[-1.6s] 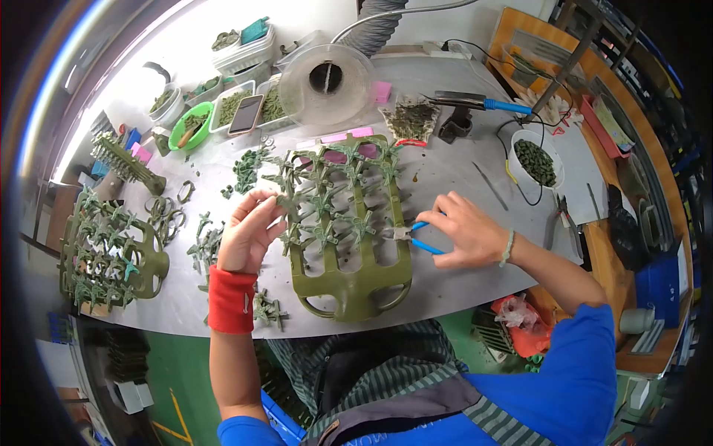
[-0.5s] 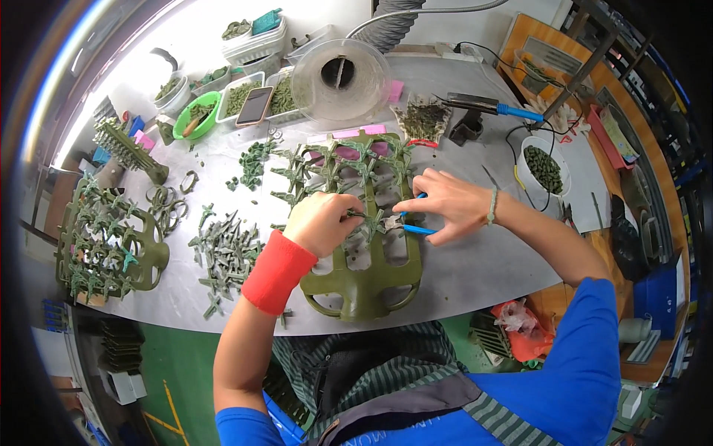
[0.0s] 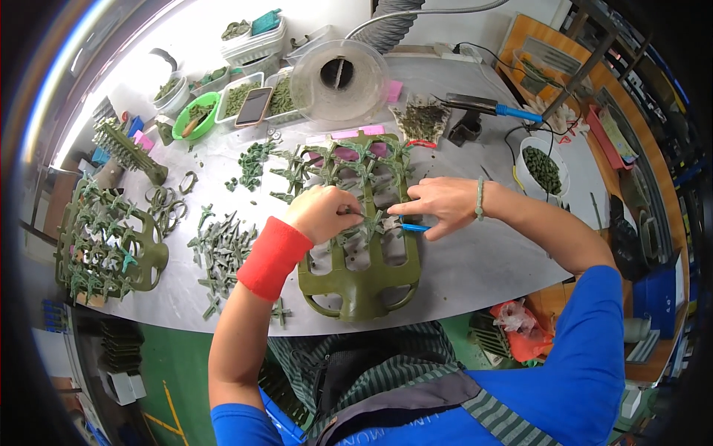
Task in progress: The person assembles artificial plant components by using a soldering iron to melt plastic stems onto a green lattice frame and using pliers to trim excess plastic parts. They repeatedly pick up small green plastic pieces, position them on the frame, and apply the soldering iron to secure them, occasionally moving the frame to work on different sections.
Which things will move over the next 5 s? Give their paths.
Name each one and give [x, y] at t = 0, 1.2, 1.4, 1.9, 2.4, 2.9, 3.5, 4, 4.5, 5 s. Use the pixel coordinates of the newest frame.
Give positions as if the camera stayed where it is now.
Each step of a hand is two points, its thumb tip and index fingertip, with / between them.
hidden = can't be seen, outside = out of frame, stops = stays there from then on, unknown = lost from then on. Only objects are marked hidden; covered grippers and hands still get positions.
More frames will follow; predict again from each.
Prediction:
blue-handled cutting pliers: [405, 223] [405, 225] [433, 219] [468, 243] stops
blue-handled soldering iron: [492, 109] [492, 109] [492, 109] [492, 109] [491, 108] [533, 130] [521, 210] [466, 225] [460, 220] [481, 232]
small green cross-shaped piece: hidden hidden hidden [229, 249] [273, 235] [364, 201] stops
left hand: [356, 222]/[354, 212] [353, 226]/[353, 213] [306, 204]/[309, 192] [234, 253]/[229, 247] [260, 237]/[263, 223] [354, 208]/[360, 195] [345, 202]/[355, 192] [347, 201]/[358, 188] [349, 202]/[359, 190] [354, 202]/[366, 189]
right hand: [431, 233]/[389, 211] [435, 240]/[401, 214] [465, 247]/[439, 212] [475, 244]/[479, 216] [523, 101]/[519, 106] [579, 147]/[566, 144] [576, 224]/[562, 220] [519, 229]/[504, 226] [509, 224]/[494, 220] [537, 236]/[521, 233]

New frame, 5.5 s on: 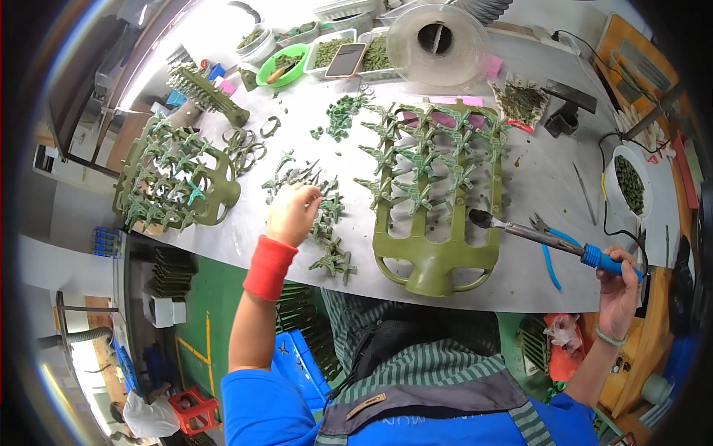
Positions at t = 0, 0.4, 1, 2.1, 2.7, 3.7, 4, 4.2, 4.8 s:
blue-handled soldering iron: [568, 246] [571, 252] [566, 255] [566, 249] [572, 266] [589, 239] [585, 231] [585, 228] [598, 253]
small green cross-shaped piece: hidden [330, 202] [458, 210] stops
left hand: [318, 202]/[318, 196] [324, 207]/[326, 196] [438, 210]/[451, 199] [438, 205]/[448, 196] [311, 244]/[308, 236] [476, 178]/[491, 170] [475, 175]/[491, 170] [477, 175]/[488, 169] [478, 171]/[496, 164]
right hand: [627, 264]/[615, 257] [630, 268]/[618, 262] [615, 270]/[602, 261] [606, 260]/[595, 254] [627, 277]/[617, 272] [623, 258]/[611, 250] [618, 250]/[605, 243] [616, 246]/[603, 239] [630, 270]/[620, 264]

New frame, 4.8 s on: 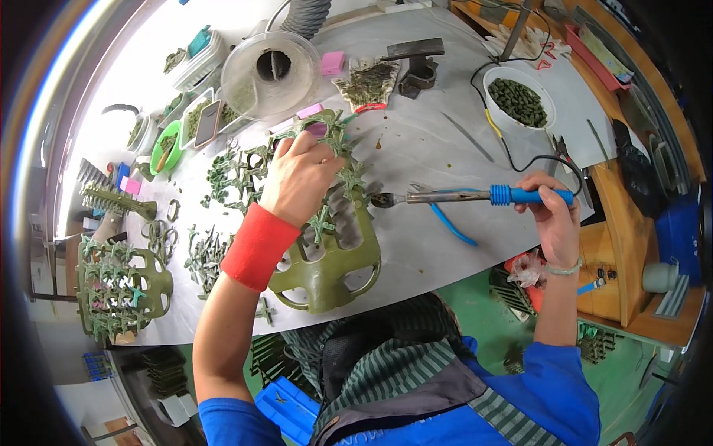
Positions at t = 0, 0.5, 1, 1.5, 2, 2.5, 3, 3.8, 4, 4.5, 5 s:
blue-handled soldering iron: [477, 196] [489, 204] [495, 208] [488, 214] [469, 209] [459, 202] [499, 166] [438, 49] stops
green lattice frame: [314, 212] [314, 212] [314, 212] [314, 212] [314, 212] [314, 212] [314, 212] [324, 206] [327, 204] [333, 196] [321, 220]
small green cross-shaped piece: hidden [264, 312] [254, 299] [252, 271] [360, 210] [361, 209] [359, 206] [361, 208] [361, 208] hidden hidden
left hand: [327, 177]/[342, 162] [237, 309]/[234, 302] [255, 307]/[250, 303] [248, 283]/[245, 270] [339, 216]/[348, 204] [339, 213]/[350, 201] [339, 214]/[351, 197] [304, 298]/[297, 268] [309, 298]/[297, 265] [298, 319]/[283, 285] [279, 337]/[269, 316]
right hand: [544, 190]/[528, 190] [566, 193]/[552, 192] [574, 196]/[559, 193] [564, 205]/[547, 202] [535, 199]/[519, 199] [523, 191]/[506, 191] [564, 167]/[548, 162] [484, 42]/[478, 49] [488, 73]/[479, 79] [302, 30]/[305, 28] [392, 133]/[339, 122]

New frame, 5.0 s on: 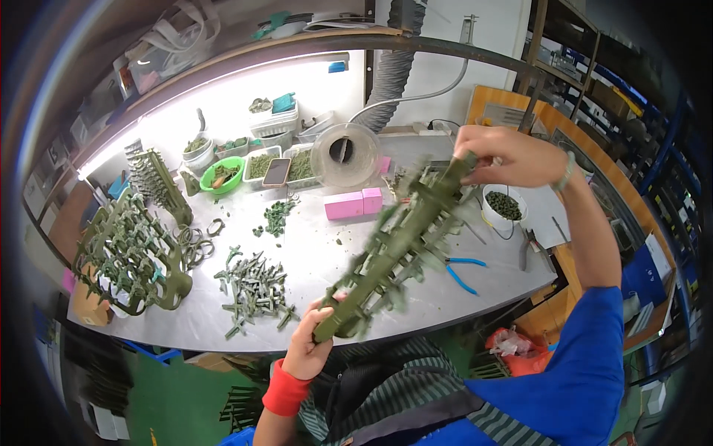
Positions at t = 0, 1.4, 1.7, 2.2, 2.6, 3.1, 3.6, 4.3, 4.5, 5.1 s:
green lattice frame: [396, 245] [523, 427] [470, 439] outside hidden hidden hidden hidden hidden hidden
green lattice frame with one teal piece: [128, 254] [128, 254] [128, 254] [128, 254] [128, 254] [128, 254] [130, 255] [143, 242] [162, 231] [235, 216]
left hand: [326, 339]/[333, 311] [446, 353]/[464, 351] [442, 355]/[454, 354] [429, 356]/[439, 356] [405, 367]/[419, 363] [251, 326]/[247, 323] [172, 297]/[165, 296] [167, 297]/[167, 290] [188, 291]/[191, 282] [274, 292]/[271, 277]
right hand: [473, 183]/[457, 177] [537, 429]/[543, 432] outside outside outside [488, 391]/[487, 399] [383, 314]/[381, 317] [299, 295]/[297, 295] [263, 295]/[258, 262] [299, 287]/[301, 244]

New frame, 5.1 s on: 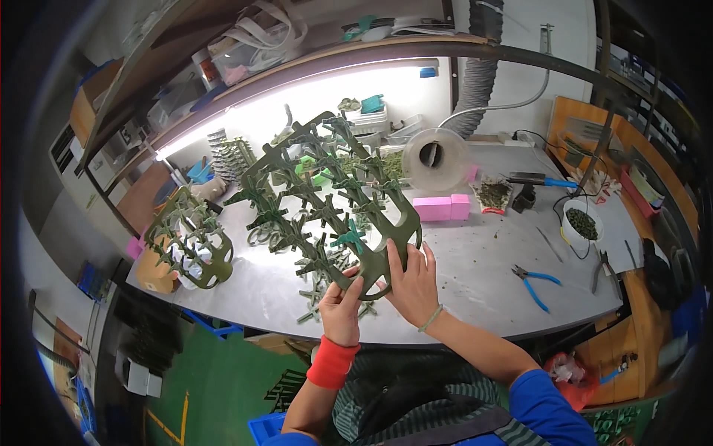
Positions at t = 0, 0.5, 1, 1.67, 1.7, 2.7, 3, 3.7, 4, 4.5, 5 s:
blue-handled cutting pliers: [531, 280] [531, 280] [524, 259] [487, 253] [486, 253] [528, 279] [533, 282] stops
blue-handled soldering iron: [541, 182] [541, 182] [541, 182] [541, 182] [541, 182] [541, 182] [541, 182] [545, 182] [548, 170] [551, 171] [556, 182]
green lattice frame with one teal piece: [332, 206] [403, 266] [419, 274] [420, 278] [419, 278] [437, 262] [440, 259] [438, 261] stops
left hand: [357, 283]/[356, 269] [356, 313]/[367, 310] [366, 318]/[376, 318] [361, 320]/[370, 321] [361, 321]/[370, 321] [388, 295]/[398, 298] [396, 291]/[405, 293] [398, 291]/[404, 292] [321, 264]/[325, 266] [321, 285]/[322, 279] [317, 292]/[320, 283]
right hand: [381, 283]/[391, 241] [510, 276]/[526, 254] [524, 279]/[524, 270] [498, 279]/[489, 239] [498, 279]/[489, 239] [535, 299]/[537, 277] [535, 297]/[540, 274] [572, 175]/[568, 178] [576, 167]/[570, 168] [584, 175]/[577, 172] [586, 186]/[579, 185]

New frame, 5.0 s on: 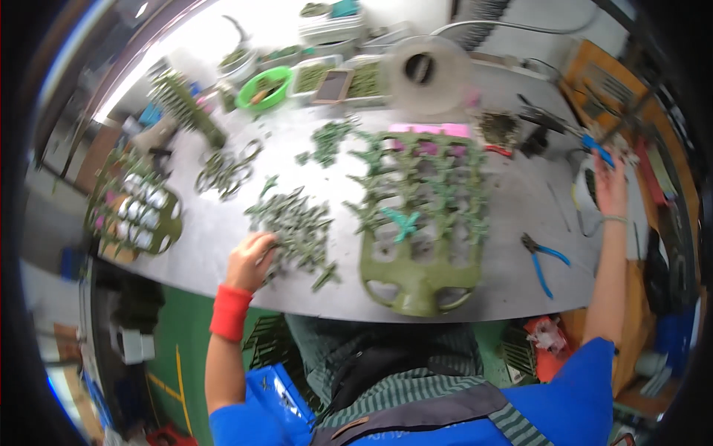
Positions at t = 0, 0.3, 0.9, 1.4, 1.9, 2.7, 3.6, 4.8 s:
blue-handled soldering iron: [579, 136] [578, 136] [583, 146] [592, 158] [588, 150] [585, 168] [582, 195] [563, 126]
small green cross-shaped piece: [278, 243] [262, 218] [437, 179] [447, 174] [450, 178] [452, 185] [450, 184] [424, 176]
left hand: [271, 250]/[273, 239] [262, 223]/[264, 218] [448, 175]/[457, 162] [458, 173]/[468, 165] [458, 174]/[469, 167] [459, 176]/[470, 168] [459, 174]/[471, 168] [276, 203]/[274, 193]
right hand: [614, 154]/[604, 148] [606, 153]/[599, 148] [609, 170]/[600, 161] [617, 189]/[609, 181] [614, 179]/[606, 171] [618, 197]/[611, 190] [611, 218]/[602, 214] [590, 133]/[581, 137]

